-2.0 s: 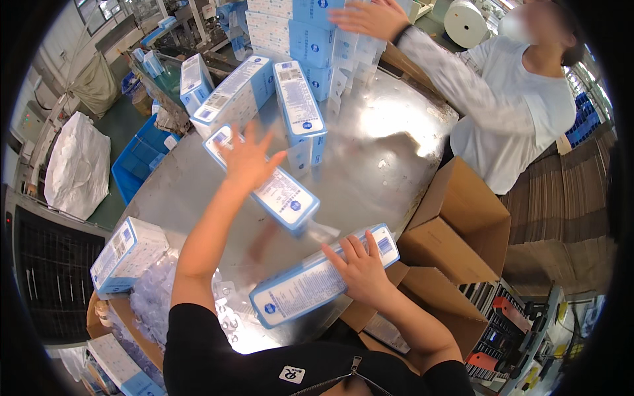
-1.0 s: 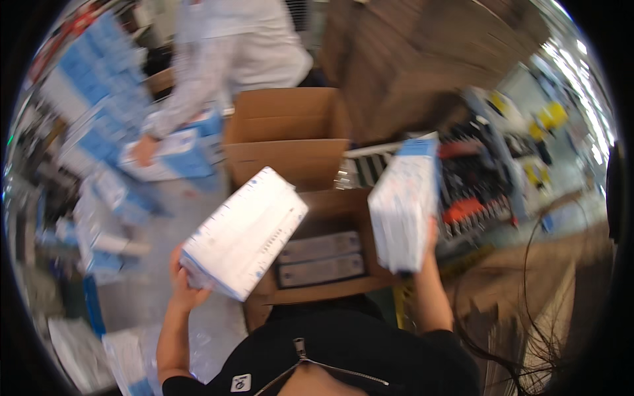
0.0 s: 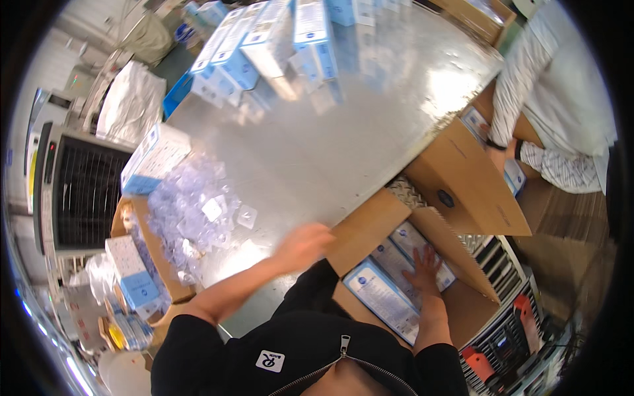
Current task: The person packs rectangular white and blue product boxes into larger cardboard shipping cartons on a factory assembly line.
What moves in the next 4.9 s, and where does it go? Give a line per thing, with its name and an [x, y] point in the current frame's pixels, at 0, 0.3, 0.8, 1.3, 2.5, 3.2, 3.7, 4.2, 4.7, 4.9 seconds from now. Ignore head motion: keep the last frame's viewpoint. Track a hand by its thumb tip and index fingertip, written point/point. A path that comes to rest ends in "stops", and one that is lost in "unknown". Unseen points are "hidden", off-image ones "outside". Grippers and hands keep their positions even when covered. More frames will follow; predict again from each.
white and blue product box: hidden hidden hidden [274, 48] [274, 48] [285, 192] [324, 255] [474, 352] [415, 278] [408, 280]
white and blue product box: hidden hidden hidden [234, 60] [234, 60] [224, 73] [260, 114] [431, 285] [448, 272] [448, 272]
brown cardboard shipping carton: [411, 272] [411, 272] [411, 272] [411, 272] [411, 272] [411, 272] [411, 272] [411, 272] [411, 272] [417, 295]
small clear plastic hooks: [245, 215] [245, 215] [252, 221] [360, 287] hidden hidden hidden hidden hidden hidden
left hand: [319, 248]/[326, 233] [237, 220]/[226, 207] [254, 220]/[252, 213] [351, 276]/[358, 273] [272, 169]/[273, 147] [260, 80]/[253, 42] [235, 143]/[207, 109] [407, 282]/[443, 271] [382, 263]/[401, 258] [370, 249]/[375, 234]
right hand: [402, 271]/[414, 248] [407, 247]/[409, 232] [345, 242]/[341, 235] [368, 280]/[365, 274] [411, 298]/[417, 293] [312, 219]/[299, 173] [368, 297]/[383, 271] [470, 370]/[480, 353] [449, 316]/[456, 298] [455, 332]/[478, 334]

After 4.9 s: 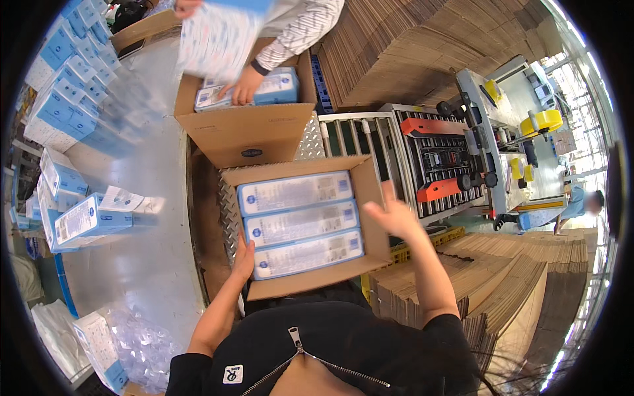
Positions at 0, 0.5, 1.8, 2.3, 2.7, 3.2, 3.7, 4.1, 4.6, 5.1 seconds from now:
brown cardboard shipping carton: [302, 226] [321, 211] [462, 153] [470, 170] [470, 170] [470, 170] hidden hidden hidden hidden
brown cardboard shipping carton: hidden hidden [514, 333] [509, 353] [477, 292] [349, 232] [291, 234] [283, 216] [275, 215] [292, 214]
left hand: [250, 241]/[243, 228] [290, 223]/[288, 215] [405, 142]/[395, 135] [334, 251]/[332, 252] [410, 250]/[415, 247] [247, 250]/[247, 228] [167, 217]/[159, 222] [230, 259]/[215, 210] [232, 278]/[234, 236] [202, 226]/[217, 206]
right hand: [366, 208]/[390, 184] [361, 229]/[368, 187] [387, 236]/[387, 232] [474, 353]/[488, 345] [375, 316]/[406, 304] [371, 227]/[377, 199] [378, 286]/[392, 263] [289, 247]/[289, 241] [328, 225]/[316, 202] [338, 232]/[340, 188]

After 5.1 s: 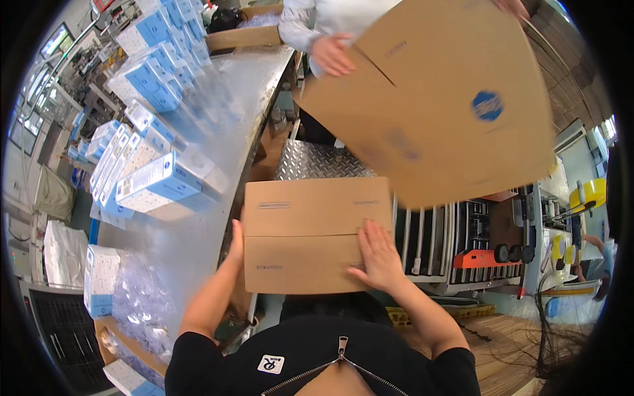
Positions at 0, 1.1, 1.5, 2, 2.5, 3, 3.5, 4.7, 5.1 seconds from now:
brown cardboard shipping carton: [317, 236] [355, 218] [335, 230] [292, 238] stops
white and blue product box: hidden [158, 192] [158, 192] [188, 226] [184, 227] [428, 238] [318, 246] [309, 248] [309, 248]
white and blue product box: hidden [128, 190] [128, 190] [128, 190] [133, 216] [291, 231] [286, 262] [286, 262] hidden
white and blue product box: hidden hidden [123, 184] [123, 184] [123, 184] [123, 184] [123, 184] [166, 142] [447, 250]
white and blue product box: hidden hidden [128, 162] [128, 162] [128, 162] [128, 162] [128, 162] [161, 225] [292, 228]
left hand: [236, 220]/[257, 210] [319, 217]/[314, 192] [277, 257]/[270, 257] [206, 250]/[220, 245] [146, 229]/[144, 198] [285, 257]/[304, 223] [248, 250]/[257, 227] [169, 243]/[180, 214] [282, 261]/[304, 224]
right hand: [354, 264]/[366, 224] [413, 240]/[417, 216] [392, 241]/[388, 223] [304, 201]/[282, 168] [204, 234]/[169, 224] [441, 248]/[426, 227] [322, 255]/[306, 239] [233, 171]/[203, 130] [459, 284]/[461, 252]

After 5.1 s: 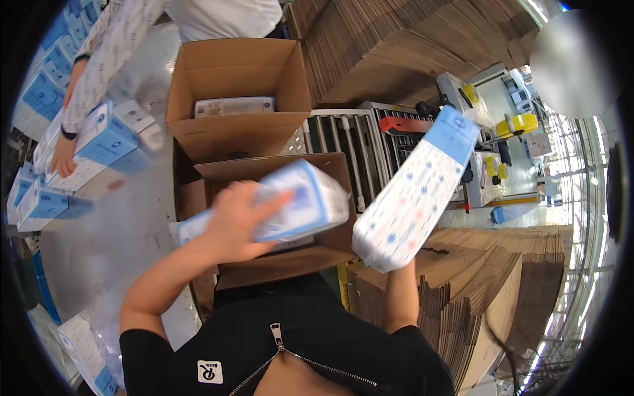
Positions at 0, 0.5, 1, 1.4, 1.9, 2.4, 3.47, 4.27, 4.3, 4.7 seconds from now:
white and blue product box: [416, 188] [267, 198] [261, 197] stops
white and blue product box: [263, 208] [275, 251] stops
small clear plastic hooks: hidden hidden [105, 327] [112, 333] [122, 299] [161, 244] [249, 235] hidden hidden hidden
white and blue product box: hidden hidden hidden hidden hidden hidden [61, 161] [34, 185] [37, 183] [111, 215]
left hand: [265, 246]/[279, 200] [269, 233]/[258, 226] [109, 321]/[101, 326] [108, 335]/[109, 337] [95, 301]/[103, 299] [119, 311]/[107, 310] [235, 234]/[241, 247] [54, 179]/[35, 148] [56, 178]/[40, 148] [58, 204]/[42, 171]
right hand: [437, 215]/[424, 187] [287, 204]/[263, 197] [269, 204]/[259, 187] [243, 221]/[236, 212] [130, 294]/[129, 288] [165, 244]/[163, 240] [269, 234]/[259, 222] [245, 220]/[243, 210] [242, 219]/[239, 210] [148, 197]/[113, 202]

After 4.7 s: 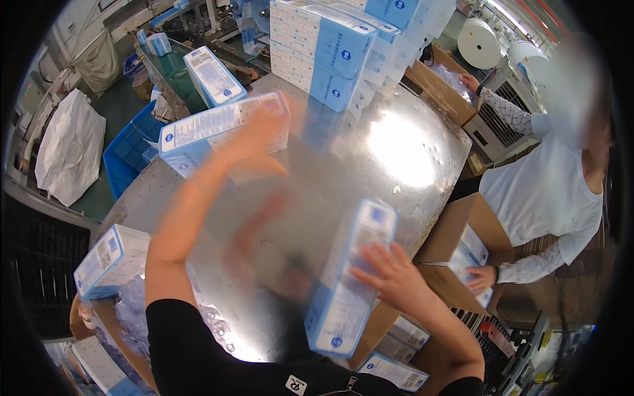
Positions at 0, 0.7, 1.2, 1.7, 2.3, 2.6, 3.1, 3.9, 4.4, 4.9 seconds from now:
brown cardboard shipping carton: [401, 351] [401, 351] [401, 351] [401, 351] [420, 359] [420, 360] [417, 358] [500, 362] [507, 369] [497, 381]
white and blue product box: [352, 277] [422, 394] [472, 378] [414, 359] [425, 366] [425, 366] hidden hidden hidden hidden
white and blue product box: [223, 134] [342, 285] [445, 363] [468, 368] [468, 368] [468, 368] hidden hidden hidden hidden
left hand: [268, 168]/[284, 119] [287, 280]/[317, 260] [392, 353]/[408, 343] [367, 340]/[377, 323] [371, 341]/[369, 323] [389, 366]/[403, 353] [406, 352]/[419, 339] [459, 333]/[460, 314] [481, 332]/[481, 317] [381, 347]/[382, 345]
right hand: [382, 288]/[360, 267] [399, 378]/[413, 372] outside/[473, 379] [419, 370]/[435, 352] [463, 373]/[482, 367] [416, 387]/[432, 359] [436, 365]/[442, 362] [474, 344]/[485, 338] [470, 361]/[475, 359] unknown

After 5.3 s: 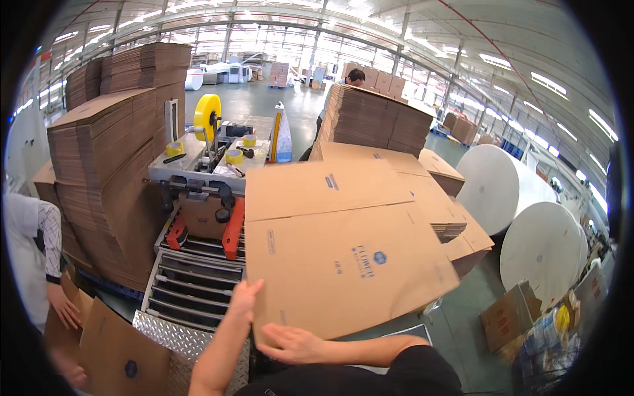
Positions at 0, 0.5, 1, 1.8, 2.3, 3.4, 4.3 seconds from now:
brown cardboard shipping carton: [342, 243] [169, 307] [177, 329] [174, 385] [201, 347] [188, 347] outside
left hand: [258, 284]/[266, 283] outside outside outside outside [210, 392]/outside unknown
right hand: [280, 342]/[270, 331] [185, 331]/[158, 305] [202, 337]/[197, 328] [151, 384]/[146, 377] [203, 299]/[191, 293] [201, 298]/[192, 300] unknown

